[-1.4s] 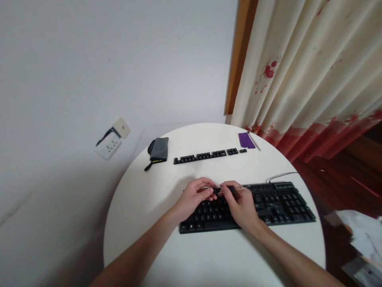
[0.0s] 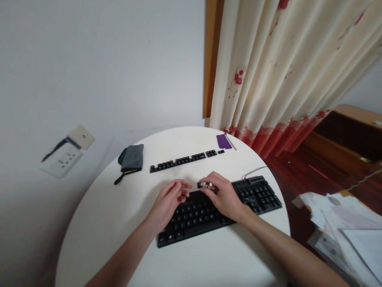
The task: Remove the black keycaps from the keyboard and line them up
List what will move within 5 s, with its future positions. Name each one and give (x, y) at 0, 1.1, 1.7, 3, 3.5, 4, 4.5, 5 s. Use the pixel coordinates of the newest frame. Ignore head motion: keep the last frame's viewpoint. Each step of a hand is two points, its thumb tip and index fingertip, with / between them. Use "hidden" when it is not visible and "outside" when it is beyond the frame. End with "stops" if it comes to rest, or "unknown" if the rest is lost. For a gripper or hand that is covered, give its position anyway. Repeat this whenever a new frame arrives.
wire keycap puller: (207, 185) (231, 147) (230, 146) (282, 171) (275, 173) (283, 173) (259, 168) (204, 184)
black keycap: (199, 185) (226, 150) stops
black keycap: hidden hidden hidden hidden hidden hidden (241, 177) (190, 193)
left hand: (181, 183)/(186, 185) (175, 179)/(180, 185) (175, 180)/(180, 185) (178, 180)/(180, 185) (177, 180)/(180, 184) (177, 180)/(180, 184) (183, 185)/(185, 185) (189, 194)/(192, 189)
right hand: (203, 188)/(199, 185) (229, 153)/(229, 152) (228, 153)/(227, 151) (275, 169)/(272, 176) (268, 173)/(268, 180) (274, 170)/(271, 178) (251, 165)/(249, 174) (194, 185)/(194, 189)

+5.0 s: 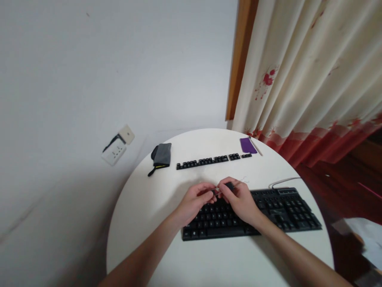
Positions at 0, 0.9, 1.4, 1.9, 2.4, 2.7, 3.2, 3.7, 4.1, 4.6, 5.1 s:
wire keycap puller: (230, 186) (233, 192) (241, 189) (225, 197) (263, 158) (262, 156) (258, 152) (257, 152) (257, 152) (257, 152) (262, 158)
black keycap: (215, 192) (218, 195) (213, 190) (217, 195) (258, 161) (257, 159) (253, 155) (252, 154) (252, 154) (253, 154) hidden
left hand: (214, 193)/(217, 189) (219, 201)/(219, 192) (214, 192)/(214, 188) (217, 199)/(215, 188) (205, 181)/(208, 188) (205, 181)/(208, 187) (204, 180)/(207, 187) (203, 180)/(207, 187) (204, 180)/(207, 187) (203, 180)/(207, 187) (193, 179)/(193, 181)
right hand: (220, 185)/(219, 190) (225, 190)/(222, 197) (234, 185)/(229, 191) (220, 199)/(215, 195) (260, 163)/(258, 161) (258, 162)/(259, 159) (256, 157)/(257, 157) (256, 156)/(256, 156) (256, 156)/(255, 155) (256, 156)/(254, 155) (260, 153)/(250, 159)

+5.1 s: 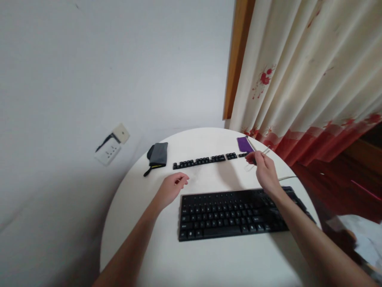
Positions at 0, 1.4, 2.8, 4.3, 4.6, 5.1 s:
wire keycap puller: (258, 157) (208, 213) (209, 206) (220, 200) stops
black keycap: hidden hidden hidden (198, 191) (179, 177) (173, 175)
left hand: (189, 179)/(189, 181) (191, 202)/(190, 205) (193, 190)/(194, 194) (203, 196)/(206, 189) (182, 173)/(184, 174) (172, 174)/(173, 174)
right hand: (256, 152)/(246, 158) (196, 212)/(197, 217) (204, 199)/(201, 208) (218, 196)/(211, 198) (220, 194)/(213, 196) (219, 195)/(213, 196)

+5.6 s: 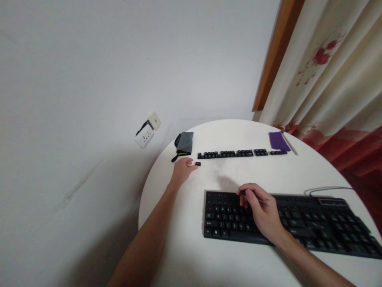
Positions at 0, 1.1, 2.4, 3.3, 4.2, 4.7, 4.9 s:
wire keycap puller: (246, 194) (244, 195) (243, 195) (243, 194) (225, 204) (228, 202) (232, 201)
left hand: (197, 166)/(194, 161) (199, 163)/(197, 161) (201, 162)/(197, 160) (201, 162)/(196, 160) (222, 180)/(223, 183) (223, 184)/(224, 188) (223, 184)/(224, 189)
right hand: (247, 191)/(240, 192) (244, 192)/(237, 193) (244, 193)/(237, 195) (244, 191)/(237, 193) (218, 202)/(217, 212) (224, 201)/(220, 209) (225, 199)/(222, 209)

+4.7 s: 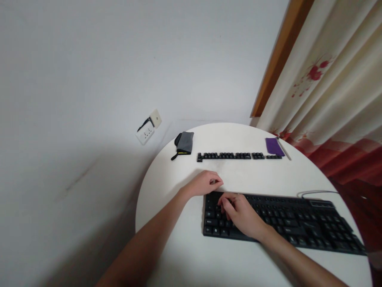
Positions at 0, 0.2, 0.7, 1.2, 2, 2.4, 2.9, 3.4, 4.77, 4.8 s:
wire keycap puller: (227, 201) (231, 200) (246, 195) (245, 195) (246, 189) (246, 189) (248, 190) (247, 189) (244, 192) (244, 192)
black keycap: hidden hidden (227, 188) (228, 189) (228, 182) (211, 164) (204, 154) (204, 160) stops
left hand: (223, 184)/(223, 188) (222, 184)/(223, 189) (229, 184)/(232, 182) (231, 193)/(232, 189) (229, 183)/(229, 181) (212, 167)/(211, 165) (204, 153)/(203, 153) (207, 163)/(206, 165) (203, 163)/(199, 148) (203, 163)/(199, 148)
right hand: (224, 200)/(220, 208) (225, 198)/(221, 207) (242, 191)/(233, 193) (240, 192)/(232, 194) (246, 184)/(237, 187) (245, 184)/(237, 187) (246, 186)/(238, 189) stops

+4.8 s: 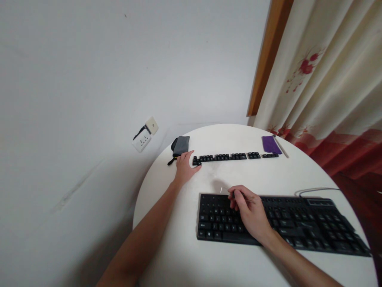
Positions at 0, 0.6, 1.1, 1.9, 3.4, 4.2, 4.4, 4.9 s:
wire keycap puller: (236, 195) (236, 195) (237, 194) (237, 196) (228, 205) (237, 197) stops
left hand: (199, 166)/(194, 152) (199, 166)/(193, 152) (199, 165)/(194, 152) (198, 167)/(193, 152) (200, 165)/(203, 162) (224, 196)/(226, 189) (224, 198)/(225, 191) (226, 194)/(227, 190)
right hand: (235, 190)/(228, 193) (235, 191)/(228, 193) (236, 191)/(229, 193) (236, 190)/(230, 195) (222, 201)/(220, 211) (234, 192)/(226, 196) (234, 192)/(226, 196) (234, 189)/(227, 193)

